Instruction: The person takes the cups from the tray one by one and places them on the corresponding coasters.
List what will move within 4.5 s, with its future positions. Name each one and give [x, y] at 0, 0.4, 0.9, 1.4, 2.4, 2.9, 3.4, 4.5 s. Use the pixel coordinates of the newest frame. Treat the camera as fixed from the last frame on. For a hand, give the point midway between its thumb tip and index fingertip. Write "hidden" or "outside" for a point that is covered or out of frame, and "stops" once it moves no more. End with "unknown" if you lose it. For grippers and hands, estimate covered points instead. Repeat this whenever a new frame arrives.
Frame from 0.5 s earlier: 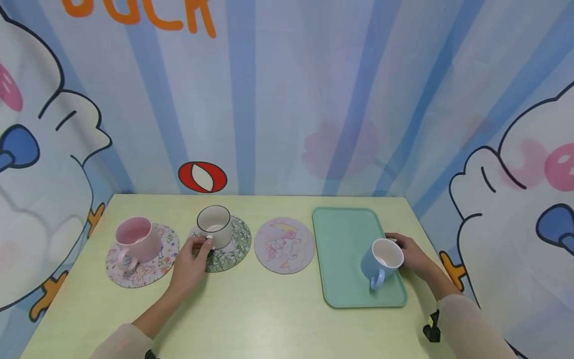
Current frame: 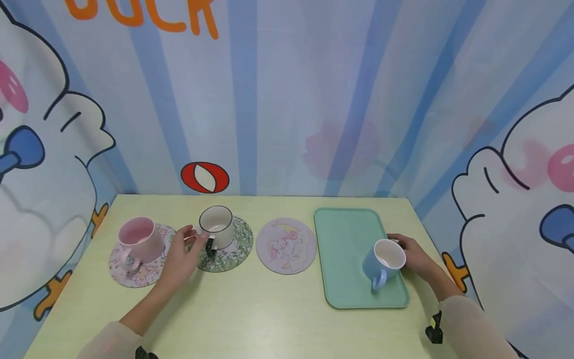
left hand: [204, 224] [205, 219] [207, 213] [217, 209] [237, 207] [255, 209] [272, 215] [299, 234]

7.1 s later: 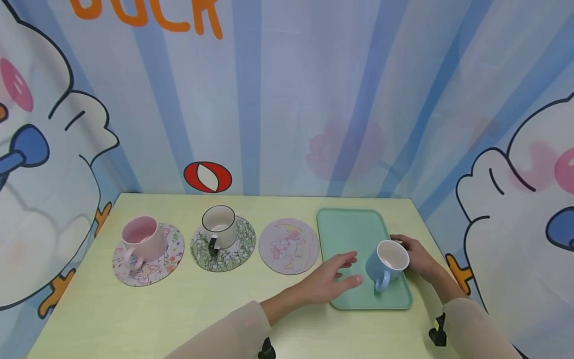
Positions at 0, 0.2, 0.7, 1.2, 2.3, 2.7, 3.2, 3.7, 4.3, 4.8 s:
left hand: [353, 257] [357, 260] [367, 271] [375, 277] [380, 277] [371, 280] [365, 277] [366, 278] [363, 275] [365, 269]

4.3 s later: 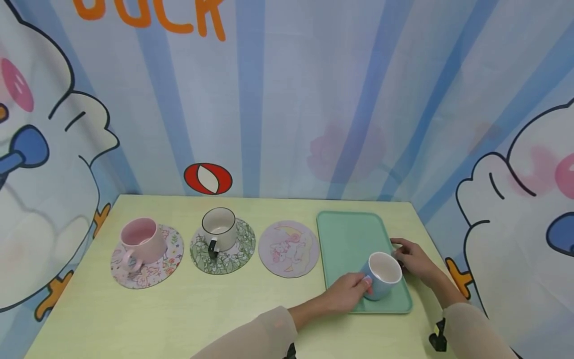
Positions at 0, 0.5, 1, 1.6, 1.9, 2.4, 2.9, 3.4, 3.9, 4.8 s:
light blue mug: [381, 274] [382, 266] [374, 258] [362, 249] [353, 239] [338, 229] [323, 223] [308, 220] [294, 220] [289, 228]
left hand: [363, 278] [365, 272] [358, 266] [346, 258] [340, 250] [328, 240] [316, 237] [303, 234] [290, 232] [288, 237]

